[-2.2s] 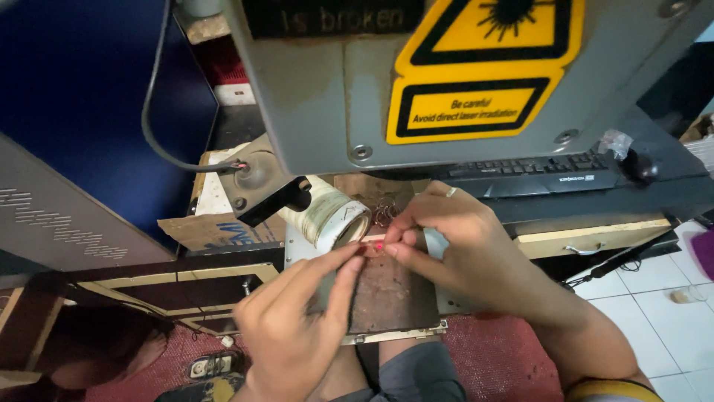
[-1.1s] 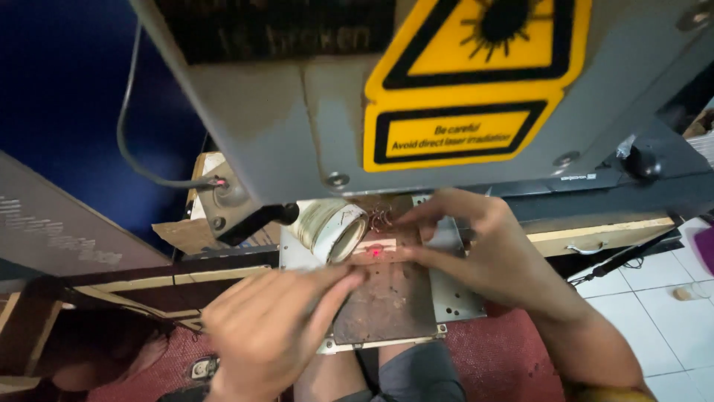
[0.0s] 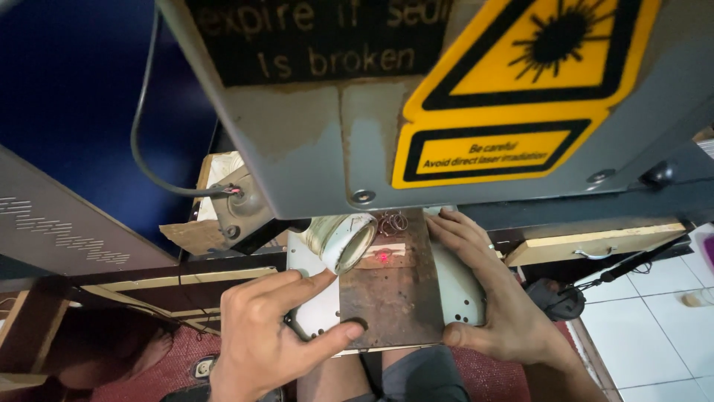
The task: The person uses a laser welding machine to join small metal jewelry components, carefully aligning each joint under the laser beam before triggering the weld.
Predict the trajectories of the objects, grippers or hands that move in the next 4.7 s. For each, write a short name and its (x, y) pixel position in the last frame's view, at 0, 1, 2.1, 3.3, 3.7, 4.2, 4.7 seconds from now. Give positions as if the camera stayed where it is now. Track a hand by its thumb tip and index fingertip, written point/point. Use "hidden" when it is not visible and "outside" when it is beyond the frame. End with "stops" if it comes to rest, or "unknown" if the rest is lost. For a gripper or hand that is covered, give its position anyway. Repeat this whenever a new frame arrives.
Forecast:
wooden drawer with metal handle: (594, 242) (594, 242) (594, 242) (619, 255) (620, 253) (621, 269) (628, 295)
left hand: (361, 325)/(332, 277) (331, 303)/(327, 270) (307, 302)/(322, 271) (237, 321)/(263, 297) (225, 329)/(255, 299) (214, 324)/(242, 305) (219, 329)/(251, 309)
right hand: (446, 343)/(426, 225) (481, 202)/(494, 181) (468, 217)/(505, 175) (572, 255)/(592, 256) (599, 249)/(596, 258) (639, 274)/(632, 291) (672, 315)/(664, 325)

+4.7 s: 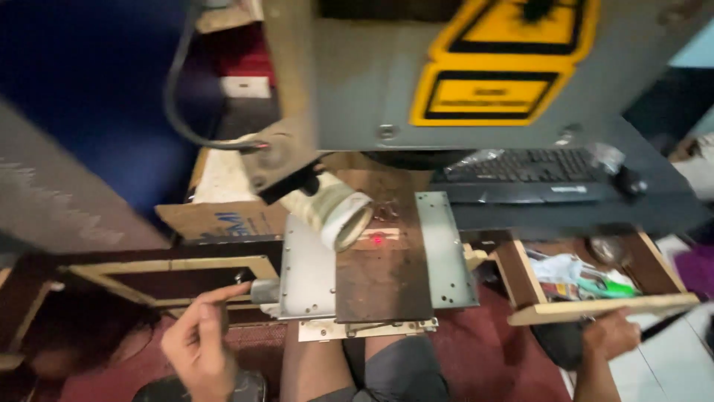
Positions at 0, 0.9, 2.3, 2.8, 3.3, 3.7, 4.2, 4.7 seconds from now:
wooden drawer with metal handle: (591, 281) (580, 269) stops
small metal ring: (377, 240) (377, 240) (377, 240) (359, 230) hidden hidden hidden hidden
left hand: (207, 302)/(239, 285) (211, 291)/(232, 280) (356, 245)/(365, 204) (351, 252)/(348, 199) (345, 258)/(344, 206) (352, 274)/(339, 196) (337, 284)/(322, 188) (334, 287)/(314, 191)
right hand: (632, 306)/(625, 316) (640, 324)/(622, 318) (393, 253)/(376, 255) (356, 231)/(360, 227) (370, 191)/(371, 189) (376, 241)/(372, 233) (316, 280)/(322, 276) (318, 279)/(321, 280)

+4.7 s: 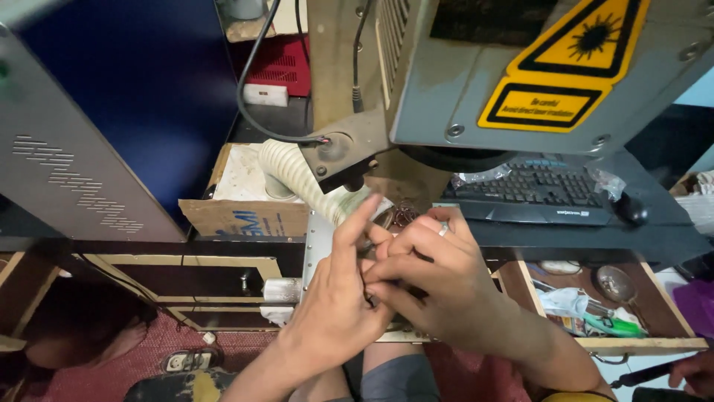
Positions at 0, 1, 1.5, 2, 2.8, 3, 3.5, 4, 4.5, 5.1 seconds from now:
small metal ring: hidden (396, 269) (396, 238) (401, 241) stops
left hand: (378, 288)/(372, 197) (393, 273)/(395, 264) (384, 234)/(386, 236) (385, 232)/(383, 259) (369, 289)/(357, 249) (369, 289)/(356, 248) (370, 290)/(357, 248) (242, 253)/(251, 234) (209, 319)/(202, 299) (237, 316)/(233, 300)
right hand: (369, 278)/(371, 279) (403, 267)/(409, 267) (410, 237)/(420, 232) (411, 235)/(418, 233) (460, 301)/(447, 228) (458, 303)/(444, 226) (462, 304)/(444, 226) (469, 224)/(495, 194) (468, 227)/(498, 201) (469, 228)/(500, 196)

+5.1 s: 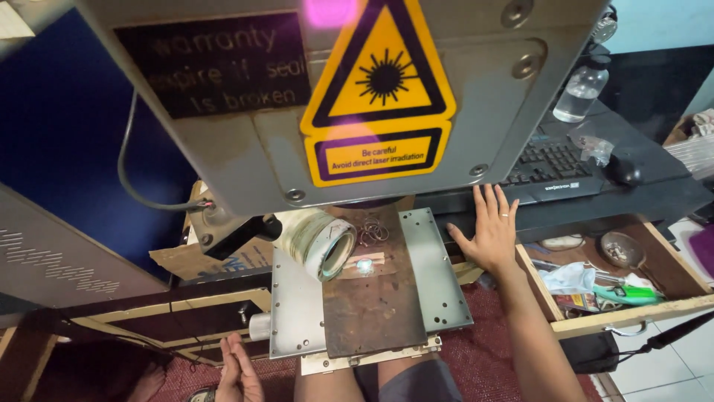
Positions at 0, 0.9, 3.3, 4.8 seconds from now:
left hand: (230, 357)/(225, 340) (247, 379)/(233, 359) (285, 390)/(303, 389) (360, 294)/(353, 283)
right hand: (450, 225)/(476, 187) (363, 266)/(373, 255) outside (373, 295)/(371, 291)

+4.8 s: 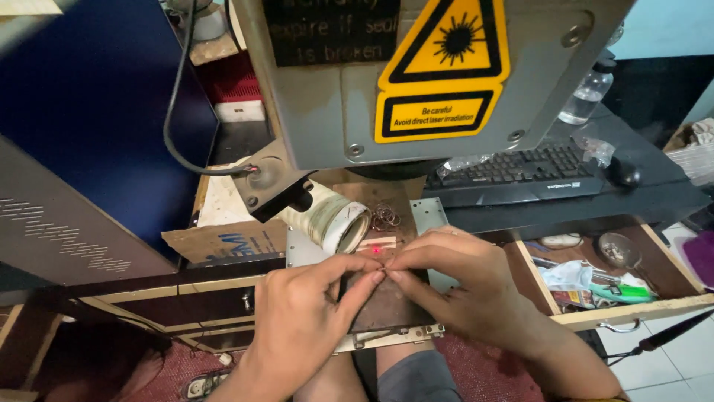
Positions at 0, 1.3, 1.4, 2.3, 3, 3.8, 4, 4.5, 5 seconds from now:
small metal ring: (384, 268) (376, 248) (376, 248) (376, 248) (376, 248) (376, 248) (376, 248) (376, 248) (375, 214)
left hand: (377, 274)/(369, 264) (365, 301)/(341, 283) (350, 317)/(323, 275) (348, 322)/(329, 267) (205, 291)/(215, 269) (212, 309)/(200, 291) (206, 308)/(201, 305) (222, 316)/(227, 327) (325, 275)/(328, 275)
right hand: (391, 274)/(389, 270) (410, 270)/(403, 210) (420, 303)/(419, 214) (429, 323)/(412, 219) (455, 216)/(484, 176) (462, 219)/(495, 187) (480, 194)/(495, 184) (405, 245)/(398, 229) (382, 216)/(384, 211)

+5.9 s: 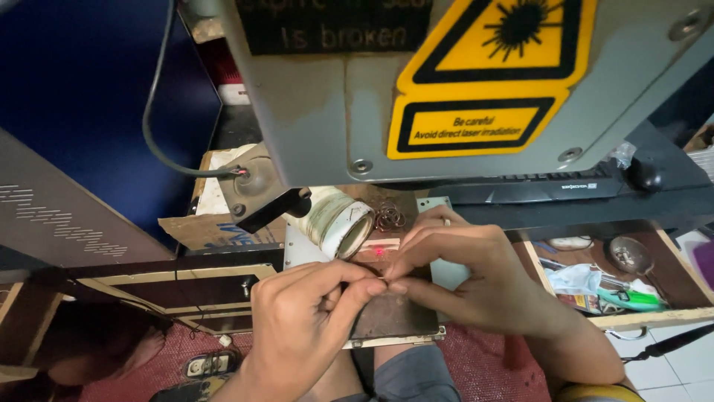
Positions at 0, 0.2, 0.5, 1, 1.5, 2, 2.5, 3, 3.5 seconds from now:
small metal ring: (385, 280) (385, 272) (382, 273) (385, 272) (377, 249) stops
left hand: (380, 278)/(370, 286) (389, 297)/(375, 274) (375, 274)/(374, 263) (374, 276)/(369, 271) (359, 251)/(344, 256) (358, 228)/(350, 274) (380, 242)/(358, 244) (346, 311)/(327, 267) (356, 321)/(327, 263)
right hand: (388, 286)/(390, 277) (393, 275)/(388, 261) (387, 281)/(391, 275) (390, 275)/(390, 269) (389, 246)/(392, 238) (386, 240)/(396, 236) (389, 247)/(389, 224) (439, 325)/(420, 225) (440, 323)/(422, 223)

